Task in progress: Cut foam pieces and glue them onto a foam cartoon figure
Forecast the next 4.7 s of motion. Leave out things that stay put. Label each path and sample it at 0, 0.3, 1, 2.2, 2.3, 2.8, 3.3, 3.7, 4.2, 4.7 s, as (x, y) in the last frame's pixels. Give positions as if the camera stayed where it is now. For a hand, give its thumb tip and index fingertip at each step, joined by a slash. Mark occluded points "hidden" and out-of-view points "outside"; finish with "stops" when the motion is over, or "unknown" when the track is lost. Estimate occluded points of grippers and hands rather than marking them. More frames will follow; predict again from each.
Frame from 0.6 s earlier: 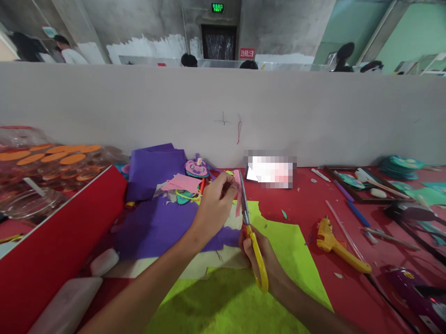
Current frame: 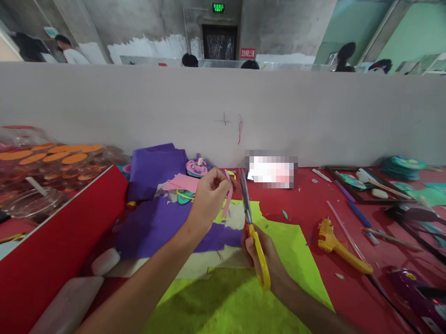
pink foam strip: (229, 195) (233, 183) (234, 203) (230, 215) (231, 215) (231, 214) (225, 208) (227, 209) stops
yellow-handled scissors: (252, 230) (261, 216) stops
yellow hot glue gun: (336, 246) (336, 246) (336, 246) (336, 246) (337, 245) (319, 216) (269, 236) (265, 242) stops
left hand: (229, 184)/(226, 186) (232, 175)/(229, 178) (233, 200)/(233, 200) (231, 209)/(230, 211) (232, 209)/(230, 211) (232, 208)/(229, 210) (225, 203)/(223, 206) (227, 204)/(225, 207) stops
right hand: (244, 233)/(246, 245) (249, 218)/(256, 225) (263, 212)/(265, 217) (339, 250)/(346, 230) (342, 253)/(343, 236) (310, 219)/(308, 217) (271, 234)/(272, 232) (268, 239)/(272, 237) stops

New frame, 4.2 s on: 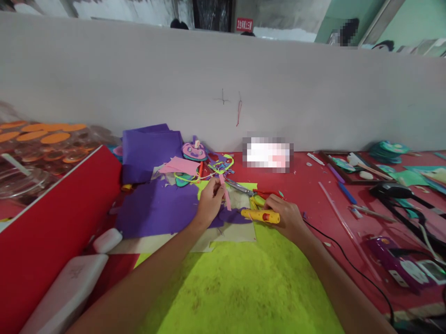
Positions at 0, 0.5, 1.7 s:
pink foam strip: (226, 192) (226, 191) (234, 195)
left hand: (227, 186)/(222, 190) (227, 185)/(223, 189) (234, 193)/(234, 195)

